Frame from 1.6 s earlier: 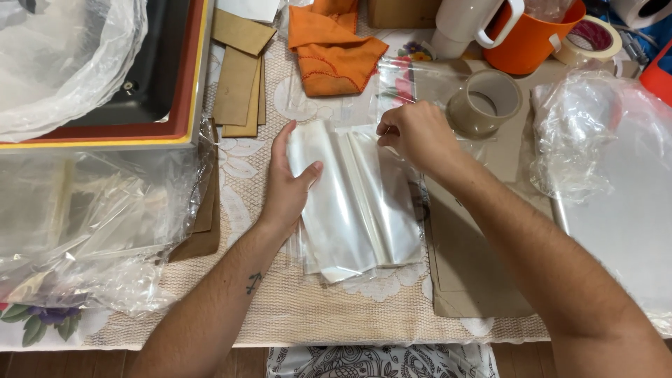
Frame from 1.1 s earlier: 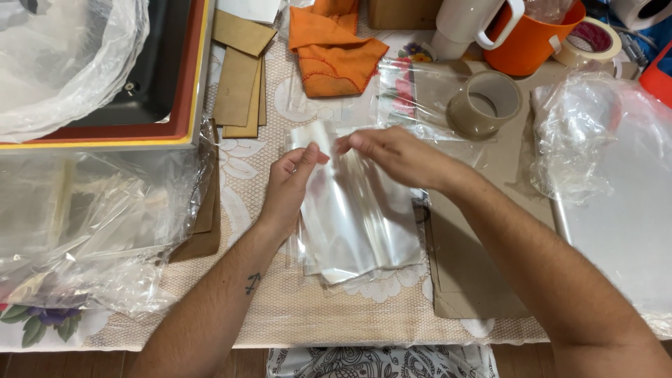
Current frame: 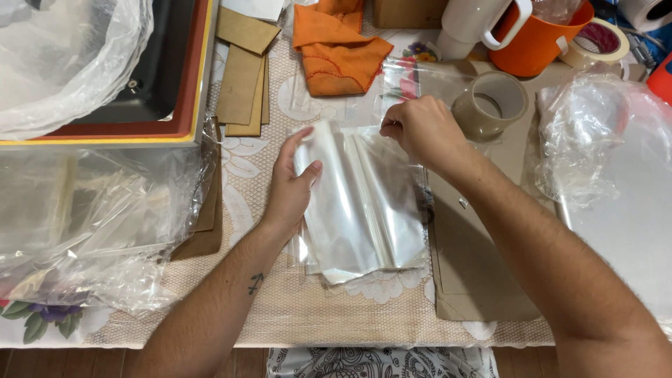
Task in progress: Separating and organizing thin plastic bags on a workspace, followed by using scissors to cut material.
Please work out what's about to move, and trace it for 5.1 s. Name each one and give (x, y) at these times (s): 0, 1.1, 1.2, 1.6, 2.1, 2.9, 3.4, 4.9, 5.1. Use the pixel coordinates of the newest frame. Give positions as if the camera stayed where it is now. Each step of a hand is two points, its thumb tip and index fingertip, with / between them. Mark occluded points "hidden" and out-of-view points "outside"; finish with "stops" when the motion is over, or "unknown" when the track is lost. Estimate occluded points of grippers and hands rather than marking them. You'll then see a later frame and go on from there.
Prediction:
left hand: (319, 167)/(312, 129) (325, 166)/(303, 128) (322, 167)/(302, 122) (323, 166)/(326, 143) (322, 154)/(318, 165) (321, 146)/(329, 156) (325, 161)/(323, 161) (324, 166)/(304, 131) (322, 164)/(307, 123)
right hand: (385, 132)/(386, 129) (392, 149)/(390, 132) (390, 143)/(391, 133) (379, 129)/(389, 130) (383, 144)/(376, 124) (368, 117)/(377, 149) (394, 154)/(390, 135) (392, 149)/(390, 133) (391, 135)/(394, 135)

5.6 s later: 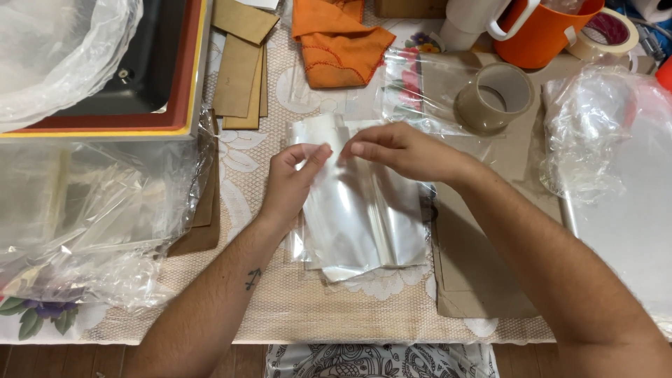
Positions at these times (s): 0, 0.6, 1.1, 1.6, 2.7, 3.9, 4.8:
left hand: (332, 144)/(330, 150) (325, 160)/(310, 116) (335, 144)/(332, 152) (326, 160)/(298, 112) (329, 161)/(305, 120) (327, 158)/(302, 112) (326, 153)/(318, 143)
right hand: (349, 147)/(340, 158) (392, 135)/(393, 130) (351, 113)/(337, 150) (392, 137)/(394, 129) (393, 137)/(396, 128) (389, 133)/(392, 127) (395, 146)/(396, 128)

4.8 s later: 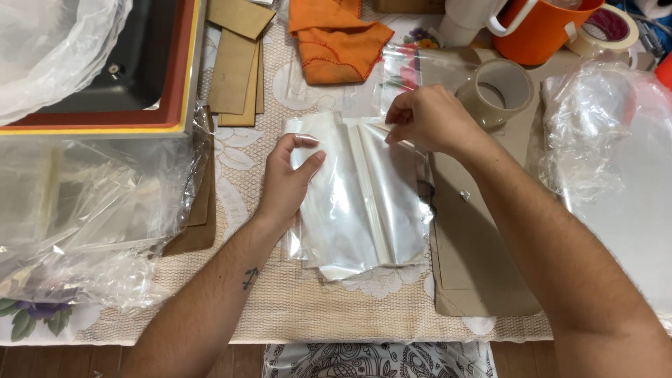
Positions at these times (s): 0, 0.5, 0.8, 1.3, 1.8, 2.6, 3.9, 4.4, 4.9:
left hand: (321, 152)/(313, 142) (320, 160)/(305, 118) (302, 128)/(324, 146) (309, 145)/(313, 154) (301, 143)/(307, 155) (318, 134)/(327, 149) (320, 157)/(312, 120) (325, 153)/(321, 154) (318, 155)/(306, 137)
right hand: (391, 143)/(391, 126) (387, 122)/(392, 119) (340, 142)/(325, 170) (390, 142)/(389, 129) (384, 125)/(394, 120) (340, 124)/(337, 139) (375, 125)/(393, 129) (368, 134)/(366, 126) (389, 136)/(392, 127)

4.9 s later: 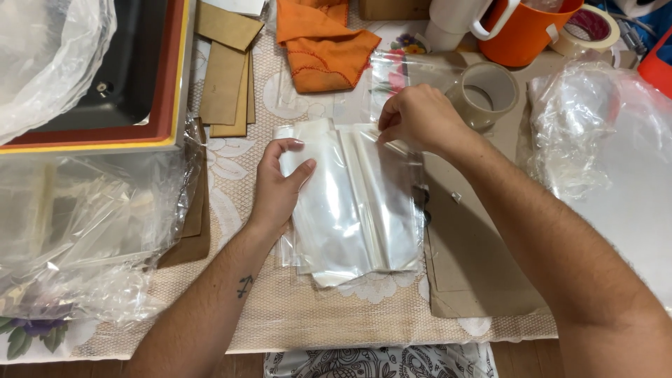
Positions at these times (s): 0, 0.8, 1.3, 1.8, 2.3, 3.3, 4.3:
left hand: (310, 162)/(298, 145) (320, 151)/(316, 150) (314, 162)/(304, 145) (305, 141)/(316, 151) (300, 152)/(310, 143) (314, 158)/(308, 160) (312, 165)/(306, 148)
right hand: (380, 141)/(383, 133) (363, 140)/(360, 125) (382, 146)/(382, 137) (331, 112)/(326, 164) (387, 151)/(383, 133) (368, 148)/(368, 132) (387, 144)/(395, 138)

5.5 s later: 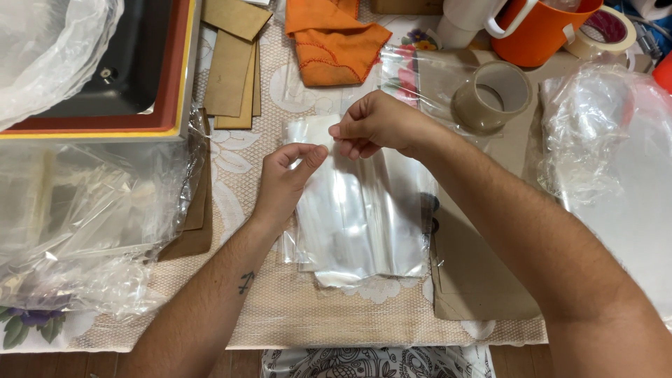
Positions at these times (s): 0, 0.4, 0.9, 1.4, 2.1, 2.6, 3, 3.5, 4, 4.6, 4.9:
left hand: (327, 144)/(324, 150) (327, 156)/(323, 158) (323, 160)/(310, 143) (321, 159)/(309, 141) (320, 159)/(303, 126) (325, 142)/(325, 147) (332, 146)/(326, 153) (316, 154)/(315, 151) (317, 161)/(309, 139) (327, 146)/(326, 144) (336, 157)/(325, 143)
right hand: (333, 133)/(340, 142) (333, 115)/(333, 110) (389, 155)/(395, 129) (402, 145)/(408, 137) (391, 142)/(383, 118) (336, 130)/(329, 116) (309, 113)/(310, 111) (395, 157)/(395, 134) (395, 133)/(409, 138) (330, 136)/(347, 139) (318, 109)/(319, 118)

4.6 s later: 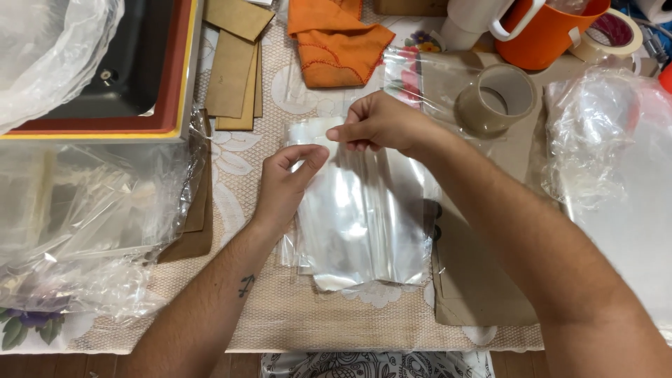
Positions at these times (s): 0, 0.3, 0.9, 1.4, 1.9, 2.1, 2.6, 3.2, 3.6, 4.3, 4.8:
left hand: (327, 148)/(326, 146) (336, 159)/(325, 145) (319, 162)/(309, 128) (325, 165)/(333, 152) (321, 165)/(329, 153) (321, 164)/(329, 152) (321, 163)/(329, 152) (329, 153)/(327, 155) (319, 161)/(311, 134) (325, 165)/(330, 150) (327, 157)/(328, 149)
right hand: (330, 137)/(347, 141) (319, 111)/(319, 120) (400, 150)/(404, 138) (396, 135)/(408, 133) (414, 140)/(412, 133) (413, 133)/(410, 129) (408, 139)/(404, 129) (319, 131)/(313, 123) (399, 156)/(396, 132) (392, 139)/(405, 150) (370, 132)/(368, 120)

